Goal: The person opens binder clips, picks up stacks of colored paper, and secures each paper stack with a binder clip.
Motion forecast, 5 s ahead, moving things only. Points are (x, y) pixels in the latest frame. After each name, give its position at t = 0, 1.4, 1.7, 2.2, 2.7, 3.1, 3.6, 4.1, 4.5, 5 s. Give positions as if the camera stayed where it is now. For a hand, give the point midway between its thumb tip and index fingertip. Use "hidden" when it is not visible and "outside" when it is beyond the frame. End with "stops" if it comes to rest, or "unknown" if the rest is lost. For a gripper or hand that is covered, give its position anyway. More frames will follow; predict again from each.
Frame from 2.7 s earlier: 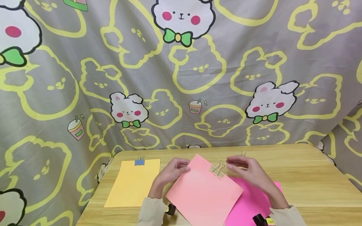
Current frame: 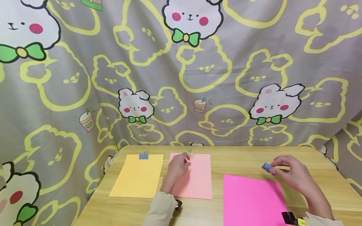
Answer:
magenta paper stack: (253, 202) (258, 207) (260, 206) (258, 208) (259, 198) (246, 177) (222, 158) (214, 158) (215, 158) (214, 155)
blue binder clip: (268, 168) (289, 182) (291, 182) (292, 182) (299, 182) (296, 183) (291, 183) (287, 177) (286, 175) (280, 173)
left hand: (191, 164) (250, 194) (250, 194) (250, 196) (241, 178) (226, 164) (205, 156) (201, 160) stops
right hand: (274, 170) (294, 180) (297, 180) (298, 181) (305, 182) (303, 180) (296, 180) (295, 174) (294, 174) (287, 172)

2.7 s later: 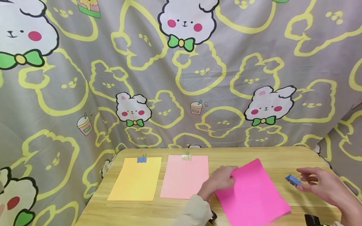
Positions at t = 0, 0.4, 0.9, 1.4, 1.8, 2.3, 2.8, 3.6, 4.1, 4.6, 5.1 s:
magenta paper stack: (251, 195) (238, 174) (218, 158) (211, 159) (210, 159) (209, 157) (211, 157) (217, 160) (220, 161) stops
blue binder clip: (294, 181) (291, 182) (286, 182) (282, 177) (281, 174) (275, 173) (265, 164) (254, 160) (251, 161) (246, 161) (246, 161)
left hand: (238, 178) (222, 164) (202, 157) (198, 161) (199, 163) (198, 161) (200, 162) (205, 163) (208, 165) stops
right hand: (299, 181) (297, 179) (291, 179) (289, 173) (288, 173) (282, 171) (272, 165) (263, 160) (261, 161) (256, 161) (255, 160)

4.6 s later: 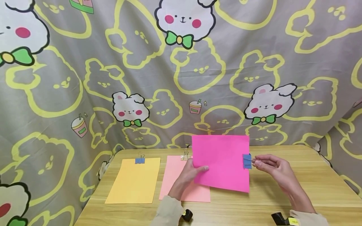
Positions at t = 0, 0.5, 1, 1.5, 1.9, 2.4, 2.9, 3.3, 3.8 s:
magenta paper stack: (221, 163) (222, 162) (223, 161) (229, 169) (237, 178) (247, 183) (250, 185) (248, 186) (246, 186)
blue binder clip: (247, 161) (246, 161) (247, 160) (253, 163) (256, 165) (256, 162) (248, 160) (244, 161) (241, 161)
left hand: (208, 166) (209, 166) (211, 167) (207, 161) (206, 162) (217, 183) (223, 198) (222, 202) (218, 197)
right hand: (257, 161) (256, 160) (256, 159) (262, 158) (265, 159) (262, 154) (248, 152) (243, 155) (240, 155)

